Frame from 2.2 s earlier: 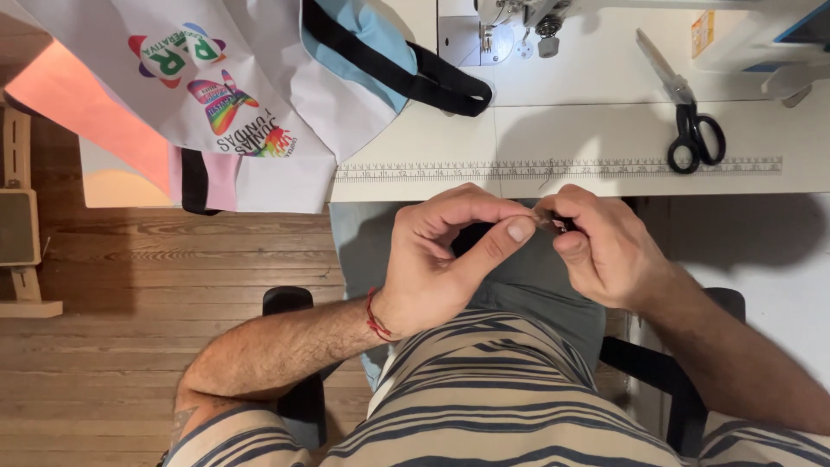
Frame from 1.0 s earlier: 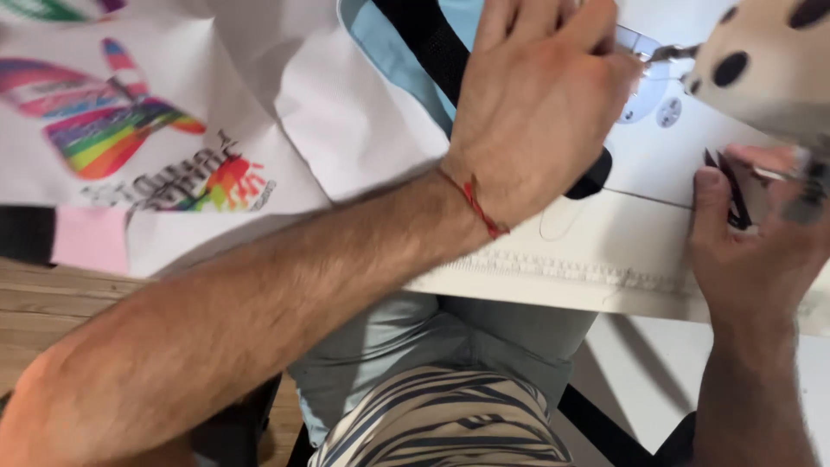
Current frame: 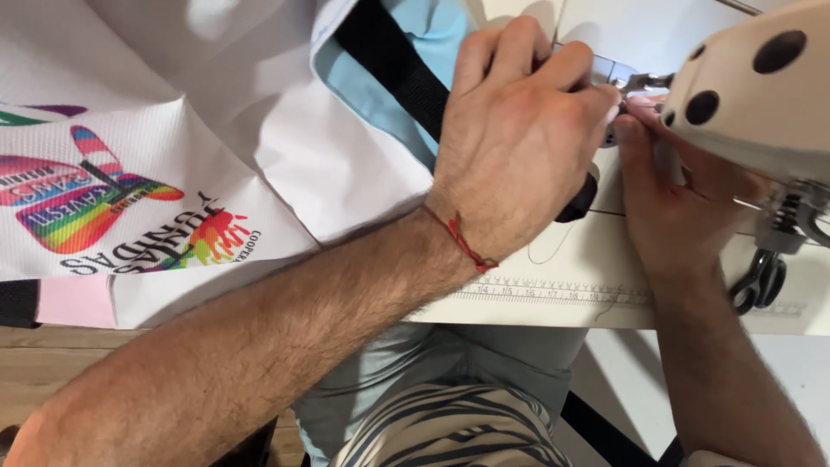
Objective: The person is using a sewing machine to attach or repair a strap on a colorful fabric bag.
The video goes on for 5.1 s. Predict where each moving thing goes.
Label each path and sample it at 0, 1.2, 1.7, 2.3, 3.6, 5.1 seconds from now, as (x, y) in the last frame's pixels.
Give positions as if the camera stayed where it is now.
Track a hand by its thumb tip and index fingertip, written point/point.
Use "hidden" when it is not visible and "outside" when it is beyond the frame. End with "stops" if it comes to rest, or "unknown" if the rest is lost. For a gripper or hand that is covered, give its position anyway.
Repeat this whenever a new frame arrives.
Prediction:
thin dark sewing thread: (625, 101) (640, 100) (639, 98) (644, 98) (620, 139) (586, 255)
left hand: (598, 118)/(606, 101) (620, 115)/(616, 103) (623, 113)/(617, 102) (631, 108)/(619, 102) (604, 173)/(613, 164) (557, 270)/(570, 252)
right hand: (639, 130)/(645, 111) (648, 117)/(653, 106) (652, 122)/(659, 106) (650, 113)/(664, 96) (659, 270)/(658, 243) (605, 258)/(617, 225)

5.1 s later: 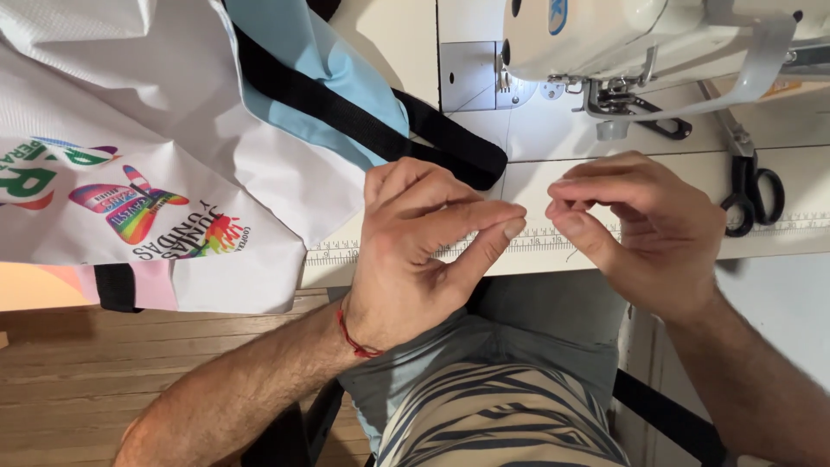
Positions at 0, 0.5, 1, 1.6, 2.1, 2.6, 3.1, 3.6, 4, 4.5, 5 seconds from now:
thin dark sewing thread: (537, 213) (553, 57) (545, 61) (549, 66) (547, 65) (548, 64) (550, 65) (552, 64) (552, 66) (533, 130) (507, 220)
left hand: (507, 226)/(510, 209) (536, 61)/(536, 55) (524, 73)/(518, 61) (521, 77)/(515, 68) (522, 78)/(513, 75) (523, 77)/(511, 78) (524, 80)/(513, 74) (527, 80)/(513, 74) (525, 80)/(514, 74) (521, 85)/(515, 81) (494, 244)/(494, 222)
right hand: (566, 216)/(568, 186) (580, 75)/(591, 56) (562, 78)/(570, 61) (581, 89)/(578, 73) (572, 82)/(575, 65) (578, 86)/(576, 71) (583, 86)/(582, 71) (585, 87)/(586, 74) (586, 86)/(584, 71) (592, 97)/(607, 76) (646, 122)/(652, 112)

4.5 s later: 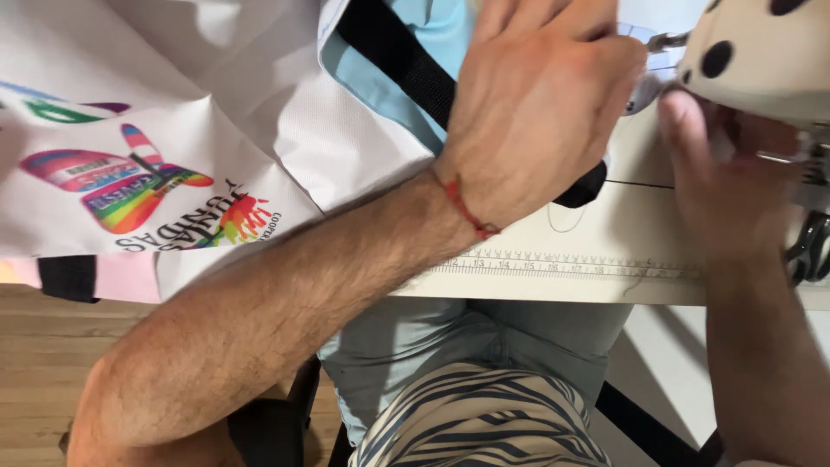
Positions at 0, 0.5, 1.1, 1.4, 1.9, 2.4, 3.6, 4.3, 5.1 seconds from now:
small black thread snips: hidden (725, 132) (622, 304) (595, 305) (695, 236) (632, 249) (640, 133) (637, 145) (637, 145)
thin dark sewing thread: (634, 146) (625, 266) (595, 326) (585, 329) (588, 324) (563, 277) (555, 78) stops
left hand: (627, 87)/(616, 81) (601, 292)/(608, 267) (572, 350)/(575, 320) (572, 350)/(577, 322) (568, 344)/(572, 320) (533, 318)/(581, 285) (533, 89)/(537, 72) (525, 93)/(527, 80) (526, 88)/(525, 79)
right hand: (668, 111)/(692, 90) (710, 147)/(718, 136) (648, 345)/(598, 279) (609, 343)/(578, 283) (669, 239)/(645, 219) (564, 277)/(558, 260) (606, 139)/(639, 114) (588, 144)/(629, 113) (591, 148)/(629, 117)

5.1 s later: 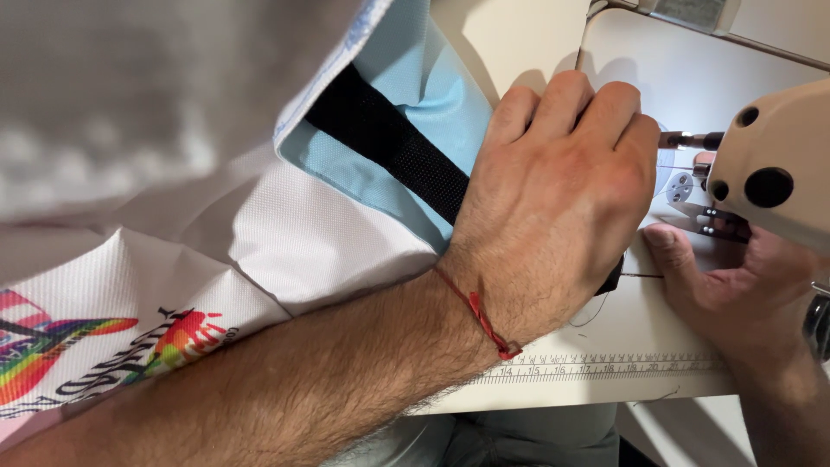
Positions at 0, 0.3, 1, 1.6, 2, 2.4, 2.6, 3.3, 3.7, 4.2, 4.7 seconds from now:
right hand: (651, 226)/(695, 190) (645, 224)/(699, 181) (638, 226)/(695, 184) stops

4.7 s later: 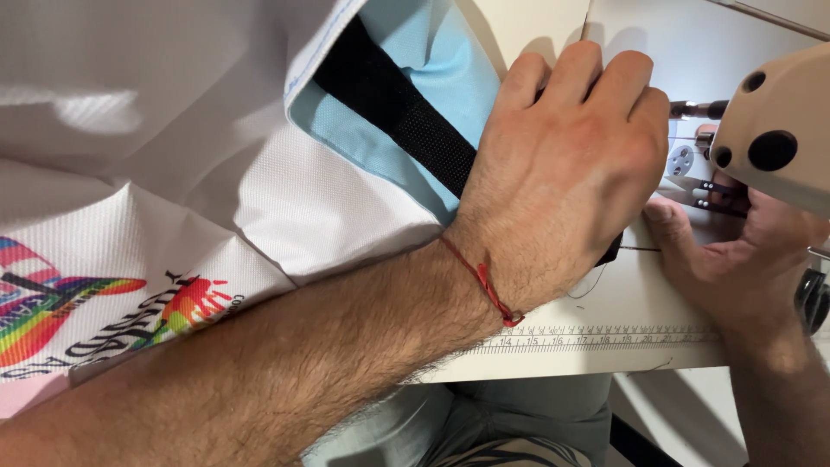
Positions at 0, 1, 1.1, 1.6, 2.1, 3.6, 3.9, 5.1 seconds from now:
small black thread snips: (717, 196) (717, 196) (717, 196) (717, 196) hidden hidden (636, 167) hidden
left hand: (617, 154)/(622, 126) (626, 147)/(633, 122) (637, 145)/(644, 124) (636, 130)/(636, 108) (610, 143)/(628, 111) (597, 147)/(625, 117) (583, 140)/(611, 116) (590, 153)/(615, 131)
right hand: (646, 205)/(704, 171) (646, 205)/(698, 165) (644, 199)/(691, 156) (638, 189)/(713, 139) (611, 213)/(658, 180) (642, 213)/(688, 177) (608, 177)/(605, 175) (601, 210)/(614, 189)

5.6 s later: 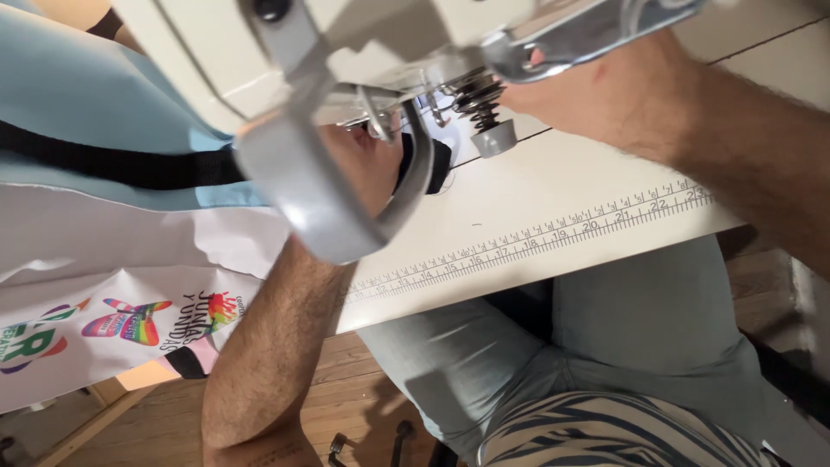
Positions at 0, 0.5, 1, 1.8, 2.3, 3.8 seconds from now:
thin dark sewing thread: hidden hidden (487, 164) (523, 205) hidden hidden
left hand: (390, 109)/(377, 98) (393, 91)/(367, 77) (427, 121)/(415, 98) (461, 182)/(445, 139) (447, 175)/(422, 143) (488, 210)/(442, 117)
right hand: (503, 85)/(513, 82) (513, 77)/(530, 63) (519, 191)/(533, 178) (574, 264)/(566, 259) (550, 136)/(553, 96) outside

